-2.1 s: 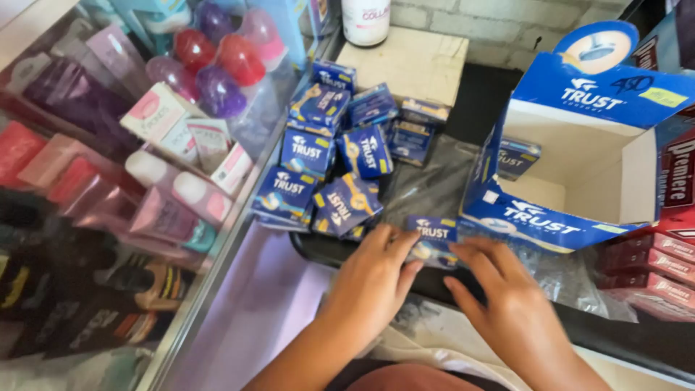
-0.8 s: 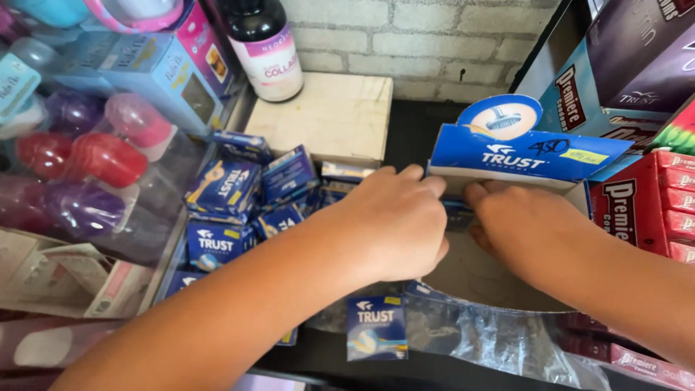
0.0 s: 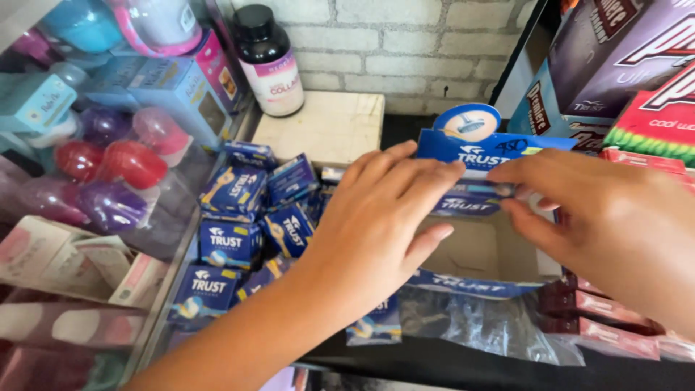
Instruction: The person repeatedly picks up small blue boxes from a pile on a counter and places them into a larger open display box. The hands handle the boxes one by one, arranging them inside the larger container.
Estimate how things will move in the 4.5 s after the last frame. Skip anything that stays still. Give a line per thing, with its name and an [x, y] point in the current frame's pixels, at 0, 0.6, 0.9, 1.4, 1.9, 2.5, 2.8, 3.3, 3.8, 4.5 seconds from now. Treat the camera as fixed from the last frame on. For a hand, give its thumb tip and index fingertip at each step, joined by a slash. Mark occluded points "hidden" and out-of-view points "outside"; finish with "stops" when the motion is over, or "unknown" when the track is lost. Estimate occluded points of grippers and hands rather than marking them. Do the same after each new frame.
small blue Trust condom box: [470, 198] [492, 272] [502, 324] [481, 318] [497, 331] [502, 337] [496, 341] [491, 339] [480, 321] [442, 209]
left hand: [445, 232]/[456, 170] [456, 303]/[449, 249] [488, 371]/[487, 336] [464, 358]/[464, 329] [470, 372]/[487, 347] [474, 381]/[470, 379] [464, 387]/[470, 381] [462, 386]/[486, 382] [433, 361]/[415, 336] [411, 223]/[411, 201]
right hand: [503, 206]/[499, 182] [556, 294]/[544, 243] [491, 331]/[497, 286] [455, 308]/[457, 281] [451, 318]/[445, 289] [453, 334]/[448, 297] [441, 317]/[441, 299] [444, 316]/[441, 301] [480, 336]/[489, 304] [470, 218]/[475, 198]

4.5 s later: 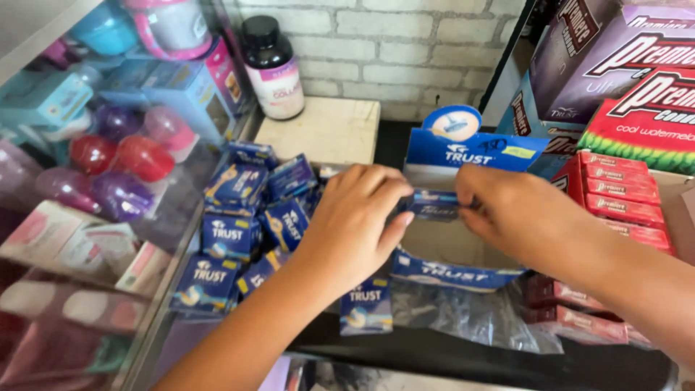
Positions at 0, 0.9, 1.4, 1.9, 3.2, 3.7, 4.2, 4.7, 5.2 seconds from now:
small blue Trust condom box: [437, 206] [421, 212] [420, 207] stops
small blue Trust condom box: [366, 305] [366, 305] [366, 305] hidden [354, 311] [356, 319] [372, 323] stops
left hand: [407, 218]/[407, 196] [405, 219]/[404, 206] [417, 222]/[404, 211] [399, 264]/[403, 245] [358, 342]/[328, 295] [342, 344]/[321, 309] [343, 347]/[330, 324] [357, 359]/[336, 344] [357, 358]/[351, 322]
right hand: [463, 215]/[468, 196] [445, 212]/[429, 201] [454, 212]/[438, 201] [447, 239]/[450, 229] [371, 331]/[375, 306] [379, 334]/[392, 308] [388, 335]/[404, 302] [399, 334]/[409, 301] [397, 337]/[386, 306]

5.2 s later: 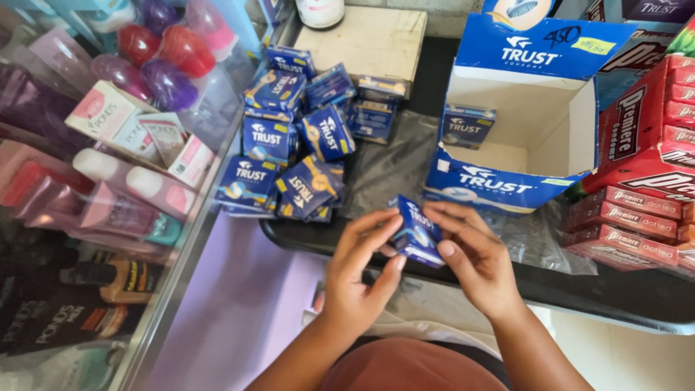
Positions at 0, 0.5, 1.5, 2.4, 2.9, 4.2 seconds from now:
small blue Trust condom box: [418, 230] [416, 232] [506, 143] [486, 115] [469, 129] [455, 111]
left hand: [401, 255]/[399, 218] [394, 250]/[394, 218] [450, 163]/[459, 115] [468, 97]/[462, 86] [460, 100]/[453, 94] [467, 130]/[461, 87]
right hand: [440, 244]/[429, 216] [439, 241]/[426, 221] [551, 160]/[562, 82] [509, 128]/[502, 108] [492, 132]/[484, 108] [475, 127]/[485, 112]

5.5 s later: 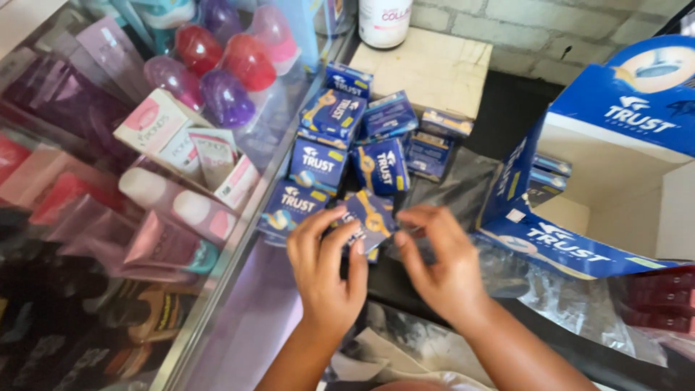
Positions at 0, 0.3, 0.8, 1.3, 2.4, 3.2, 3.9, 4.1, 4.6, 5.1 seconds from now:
small blue and orange Trust condom box: [366, 220] [361, 217] [357, 219] [358, 221] [401, 237] [509, 279] [512, 279] [513, 279] [512, 280] [578, 321]
left hand: [359, 241]/[354, 222] [369, 242]/[367, 226] [369, 243]/[360, 226] [364, 246]/[329, 222] [407, 271]/[377, 241] [494, 285]/[479, 243] [495, 283]/[485, 244] [496, 284]/[486, 244] [496, 291]/[507, 254] [553, 326]/[588, 293]
right hand: [401, 234]/[406, 216] [379, 252]/[392, 210] [381, 248]/[385, 210] [386, 244]/[386, 209] [431, 269]/[432, 243] [504, 314]/[549, 294] [498, 314]/[545, 294] [498, 314]/[547, 295] [500, 312]/[554, 262] [578, 332]/[595, 295]

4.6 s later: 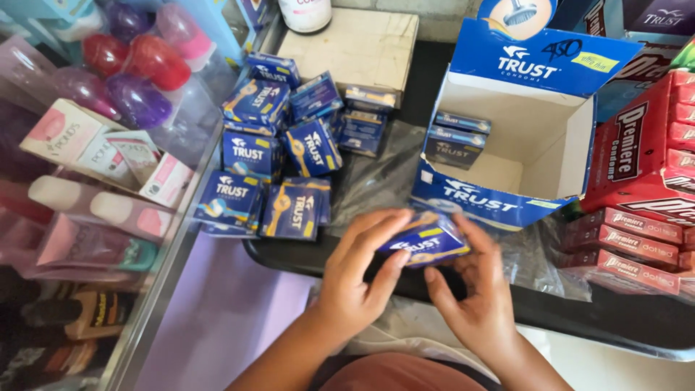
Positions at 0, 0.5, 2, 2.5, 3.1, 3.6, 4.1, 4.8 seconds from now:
small blue and orange Trust condom box: [426, 240] [455, 260] [514, 139] [496, 141] [496, 143] [507, 137] [512, 142] [512, 142]
left hand: [404, 252]/[403, 214] [433, 273]/[453, 237] [483, 126]/[480, 126] [480, 137]/[476, 131] [479, 145]/[473, 136] [494, 134]/[492, 127] [513, 166]/[514, 150] [386, 250]/[388, 228]
right hand: [430, 274]/[472, 219] [475, 278]/[481, 241] [546, 135]/[555, 121] [559, 156]/[548, 145] [544, 157]/[544, 158] [569, 154]/[560, 148] [587, 193]/[568, 172] [436, 260]/[439, 237]

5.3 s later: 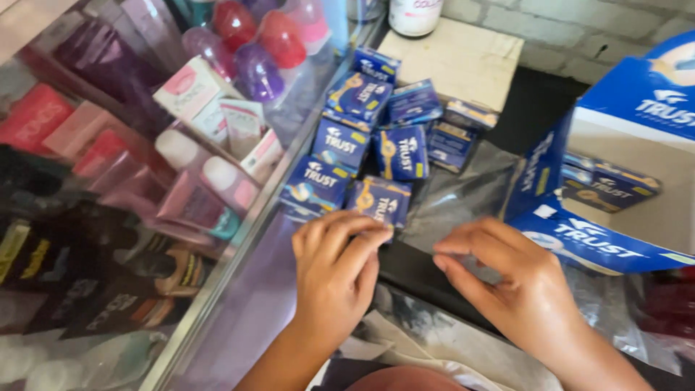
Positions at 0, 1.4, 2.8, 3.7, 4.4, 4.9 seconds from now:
small blue and orange Trust condom box: [380, 203] [422, 227] [533, 282] [517, 266] outside [661, 189]
left hand: [373, 246]/[384, 232] [380, 249]/[370, 220] [524, 277]/[528, 244] [507, 257]/[502, 223] outside [657, 179]/[672, 153]
right hand: [442, 267]/[443, 249] [432, 253]/[434, 227] [532, 284]/[548, 265] [552, 287]/[573, 261] outside outside

